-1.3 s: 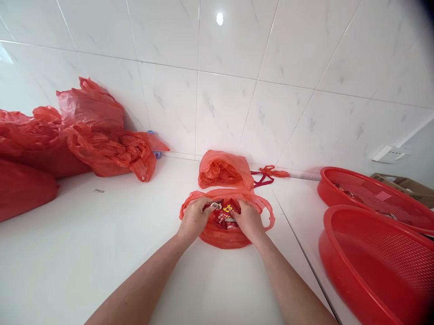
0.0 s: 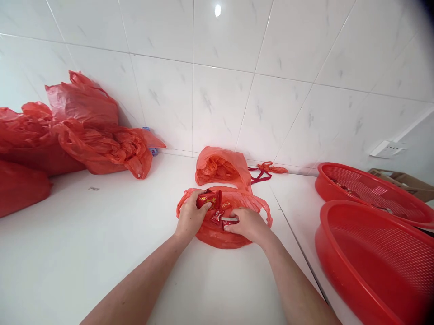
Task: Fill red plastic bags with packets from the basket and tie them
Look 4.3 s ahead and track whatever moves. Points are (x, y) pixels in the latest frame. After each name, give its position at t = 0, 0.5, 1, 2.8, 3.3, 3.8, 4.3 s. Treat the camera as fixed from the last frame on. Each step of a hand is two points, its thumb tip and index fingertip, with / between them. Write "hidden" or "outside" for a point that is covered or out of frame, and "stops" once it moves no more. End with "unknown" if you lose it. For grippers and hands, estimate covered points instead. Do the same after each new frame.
red plastic bag: (222, 224) (225, 223) (225, 222) (230, 207) (228, 202) (222, 218) (223, 218)
left hand: (208, 202)/(208, 193) (212, 206)/(206, 190) (193, 193)/(189, 177) unknown
right hand: (227, 228)/(231, 225) (242, 199)/(239, 197) (270, 202)/(273, 189) (255, 207)/(249, 179) (254, 177)/(249, 180) (229, 192)/(219, 192) (224, 190)/(224, 199)

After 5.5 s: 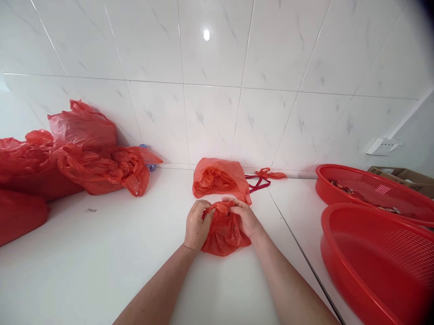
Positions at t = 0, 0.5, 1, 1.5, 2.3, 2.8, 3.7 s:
red plastic bag: (223, 230) (218, 222) (225, 224) (129, 215) (102, 232) stops
red plastic bag: hidden hidden hidden hidden hidden (214, 190) (239, 226)
left hand: (212, 210)/(213, 212) (180, 200)/(181, 200) (220, 221)/(218, 201) (121, 211)/(123, 206) (208, 198)/(212, 188) (209, 191)/(204, 175) (228, 243)/(236, 238)
right hand: (230, 206)/(225, 200) (251, 205)/(252, 202) (250, 199)/(248, 202) (251, 198)/(247, 202) (215, 181)/(212, 183) (214, 187)/(216, 182) (252, 207)/(253, 214)

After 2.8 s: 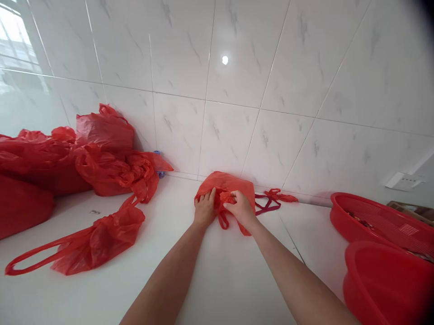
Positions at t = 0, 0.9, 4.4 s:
red plastic bag: (224, 206) (253, 254) (231, 239)
left hand: (217, 206)/(214, 189) (239, 271)/(248, 266) (265, 303)/(271, 310)
right hand: (226, 203)/(227, 198) (268, 233)/(267, 240) unknown

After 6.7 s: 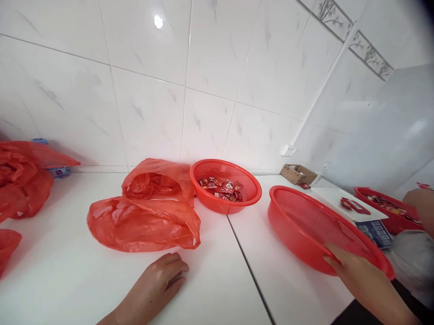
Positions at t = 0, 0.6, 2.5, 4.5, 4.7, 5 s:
red plastic bag: (144, 225) (144, 225) (146, 234) hidden (156, 231) (156, 231)
red basket with packets: (224, 187) (225, 187) (315, 261) (288, 218) stops
empty red basket: (296, 210) (289, 186) stops
dark red ribbon: (205, 186) (205, 186) (205, 186) (220, 152) (215, 172) (216, 178)
left hand: (179, 277)/(188, 281) (168, 265)/(178, 253) (100, 228)/(96, 236) unknown

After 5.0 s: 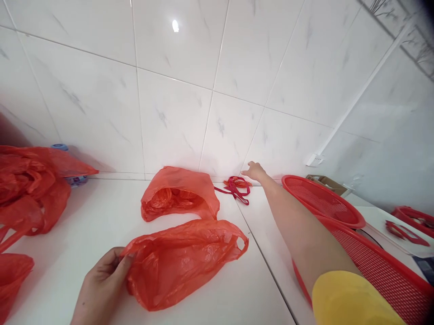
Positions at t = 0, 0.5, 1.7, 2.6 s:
red plastic bag: (182, 260) (183, 266) (200, 305) (201, 285)
left hand: (137, 253)/(136, 257) (135, 265)/(135, 266) (177, 314)/(193, 282) outside
right hand: (241, 173)/(248, 166) (297, 284)/(271, 250) outside/(208, 275) (206, 252)/(213, 239)

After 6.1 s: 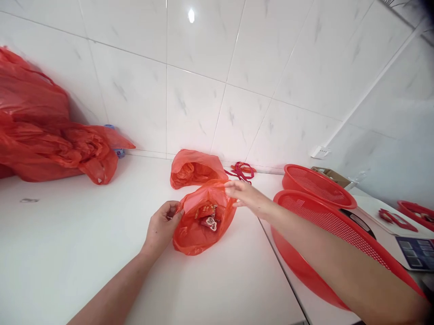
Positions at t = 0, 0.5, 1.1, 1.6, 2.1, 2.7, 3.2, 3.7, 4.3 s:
red plastic bag: (203, 218) (204, 219) (204, 218) (201, 220) (202, 217) (209, 198) (206, 203) (208, 209) (207, 198)
dark red snack packet: hidden hidden (288, 198) (199, 221) (199, 221) (199, 221) (199, 221) hidden hidden
left hand: (183, 209)/(183, 208) (186, 211)/(184, 209) (183, 211)/(183, 210) (181, 210)/(181, 209) (175, 205)/(177, 213) (167, 167)/(172, 175) (158, 192)/(155, 172) (206, 214)/(205, 200) (184, 182)/(186, 181)

